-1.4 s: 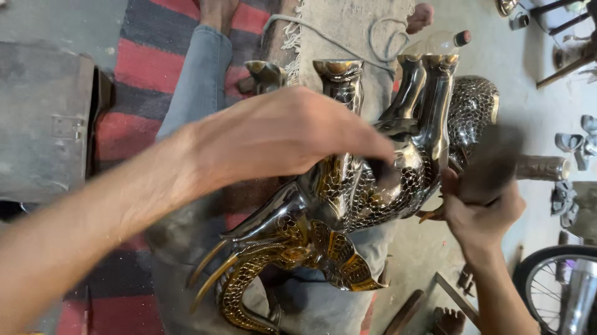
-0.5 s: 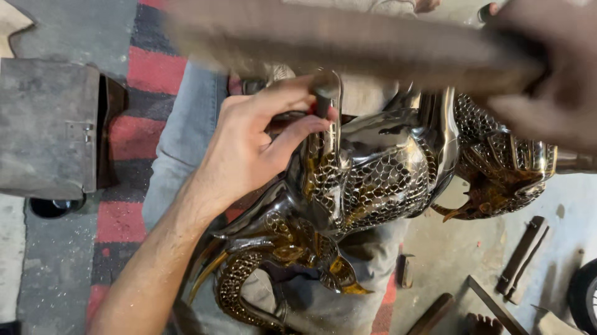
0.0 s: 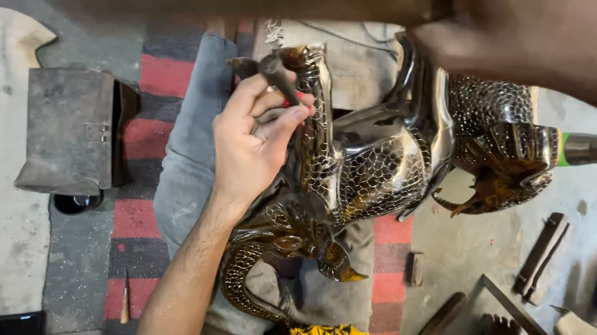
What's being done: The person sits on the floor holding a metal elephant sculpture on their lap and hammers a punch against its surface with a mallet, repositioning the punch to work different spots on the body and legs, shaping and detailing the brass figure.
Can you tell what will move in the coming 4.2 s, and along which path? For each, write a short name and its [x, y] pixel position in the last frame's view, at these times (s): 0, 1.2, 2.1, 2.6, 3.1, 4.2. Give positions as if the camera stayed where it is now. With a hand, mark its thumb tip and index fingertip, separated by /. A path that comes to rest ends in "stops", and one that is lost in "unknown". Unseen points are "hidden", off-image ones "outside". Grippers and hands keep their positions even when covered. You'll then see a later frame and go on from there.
steel punch with red band: [283, 84] [310, 92] [363, 117] [359, 158] [325, 84] [268, 110]
dark wooden mallet stick: [298, 7] [341, 37] [423, 91] [490, 198] [533, 162] [203, 34]
left hand: [301, 111]/[290, 77] [313, 110]/[306, 72] [335, 126]/[372, 101] [306, 134]/[372, 144] [324, 116]/[324, 61] [289, 127]/[261, 103]
right hand: [408, 40]/[417, 21] [436, 79]/[436, 26] [445, 157]/[471, 137] [431, 182]/[447, 181] [460, 170]/[483, 164] [382, 63]/[368, 44]

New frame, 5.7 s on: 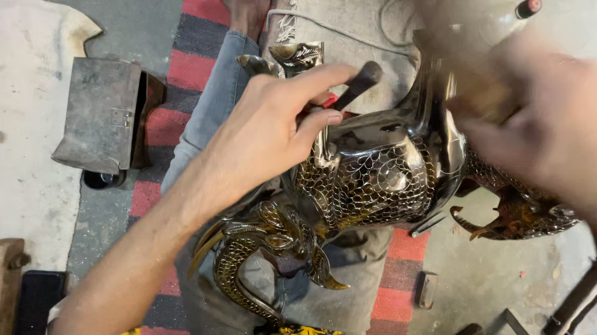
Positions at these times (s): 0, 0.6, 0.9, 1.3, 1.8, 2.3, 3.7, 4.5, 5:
steel punch with red band: [351, 91] [371, 133] [367, 129] [347, 106] [334, 97] [294, 102] [372, 124] [375, 175] [370, 168]
dark wooden mallet stick: [471, 65] [520, 168] [507, 130] [555, 83] [482, 56] [384, 28] [459, 120] [516, 243] [503, 248]
left hand: [337, 116]/[351, 69] [338, 134]/[383, 118] [340, 130]/[382, 113] [330, 125]/[352, 84] [322, 120]/[326, 78] [305, 121]/[290, 87] [339, 126]/[381, 104] [337, 149]/[380, 161] [333, 135]/[383, 148]
right hand: [460, 118]/[472, 94] [440, 180]/[477, 174] [440, 175]/[469, 173] [493, 132]/[508, 145] [468, 117]/[502, 56] [432, 91]/[420, 37] [451, 185]/[481, 180] [422, 222]/[452, 229] [423, 215]/[444, 220]

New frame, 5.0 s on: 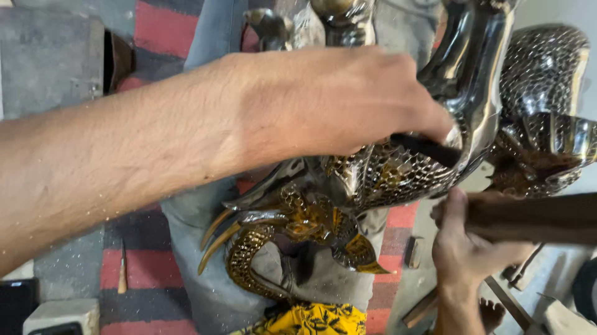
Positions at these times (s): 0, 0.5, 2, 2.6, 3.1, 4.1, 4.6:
steel punch with red band: [422, 147] [417, 100] [326, 84] [315, 96] [426, 105] [422, 162] [412, 173]
dark wooden mallet stick: [532, 219] [551, 170] [469, 7] [375, 51] [554, 124] [542, 228] [542, 251]
left hand: [377, 111]/[437, 125] [390, 119]/[441, 82] [339, 108]/[328, 76] [332, 103]/[329, 91] [388, 118]/[442, 83] [381, 133]/[423, 143] [372, 133]/[437, 163]
right hand: [446, 190]/[469, 194] [475, 184]/[500, 176] [453, 48]/[470, 8] [483, 78]/[501, 21] [461, 167]/[482, 154] [444, 193]/[461, 201] [449, 198]/[464, 207]

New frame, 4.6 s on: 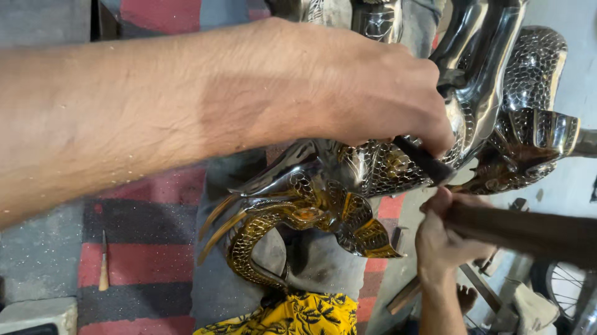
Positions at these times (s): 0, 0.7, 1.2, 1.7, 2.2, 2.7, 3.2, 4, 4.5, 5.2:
steel punch with red band: [420, 158] [426, 117] [392, 78] [338, 79] [318, 80] [434, 92] [445, 96] [435, 134] [423, 148] [408, 105]
dark wooden mallet stick: [527, 233] [557, 188] [558, 78] [345, 18] [350, 28] [570, 141] [552, 164] [514, 115] [543, 179] [580, 164]
left hand: [383, 118]/[443, 149] [382, 103]/[442, 105] [378, 104]/[390, 64] [348, 98]/[340, 65] [342, 90]/[325, 72] [400, 116]/[452, 63] [407, 114]/[460, 73] [384, 112]/[462, 111] [383, 123]/[450, 134] [383, 124]/[423, 88]
right hand: [444, 185]/[456, 193] [485, 175]/[497, 175] [533, 118]/[554, 84] [505, 66]/[489, 31] [509, 72]/[504, 54] [514, 139]/[545, 129] [521, 149]/[524, 150] [467, 169]/[489, 166] [462, 174]/[476, 184] [520, 155]/[526, 157]

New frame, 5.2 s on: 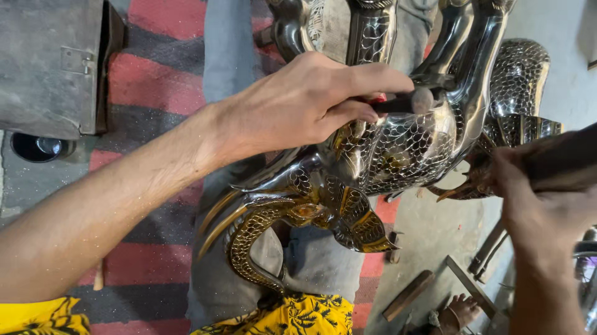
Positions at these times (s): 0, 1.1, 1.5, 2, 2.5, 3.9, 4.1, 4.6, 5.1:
steel punch with red band: [399, 103] [336, 86] [306, 94] [387, 77] [423, 105] [405, 126] [405, 129] [395, 111] [374, 125]
dark wooden mallet stick: [560, 163] [417, 25] [320, 29] outside [574, 159] [576, 179] [577, 183] [542, 123] [462, 154]
left hand: [376, 122]/[412, 87] [340, 107]/[340, 82] [334, 113]/[312, 92] [377, 104]/[389, 57] [393, 119]/[435, 86] [377, 124]/[419, 115] [374, 126]/[413, 117] [377, 128]/[408, 95] [362, 137]/[398, 116]
right hand: [505, 155]/[511, 157] [468, 75]/[464, 27] [450, 52]/outside [496, 86]/[526, 44] [535, 147]/[526, 160] [523, 165]/[554, 156] [517, 164]/[532, 161] [513, 182]/[547, 182] [504, 179]/[515, 164]

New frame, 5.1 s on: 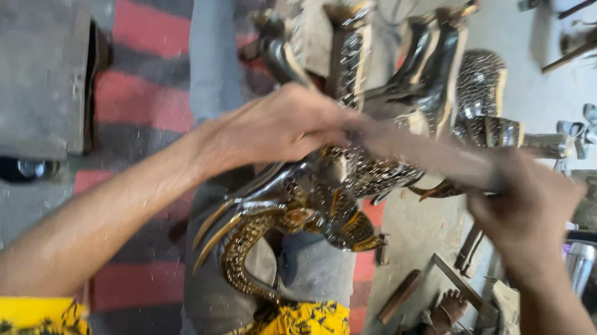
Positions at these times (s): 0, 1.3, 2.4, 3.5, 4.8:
engraved brass elephant sculpture: [362, 163] [362, 163] [387, 148] [360, 160] [409, 156]
steel punch with red band: [353, 133] [213, 178] hidden hidden [406, 133]
dark wooden mallet stick: [434, 156] [356, 198] [395, 240] [395, 240] hidden
left hand: [343, 144]/[373, 124] [213, 183]/[213, 173] [252, 117]/[243, 104] [204, 158]/[224, 144] [408, 152]/[405, 131]
right hand: [471, 176]/[479, 162] [374, 195]/[373, 187] [349, 212]/[369, 158] [337, 221]/[408, 145] [343, 233]/[351, 214]

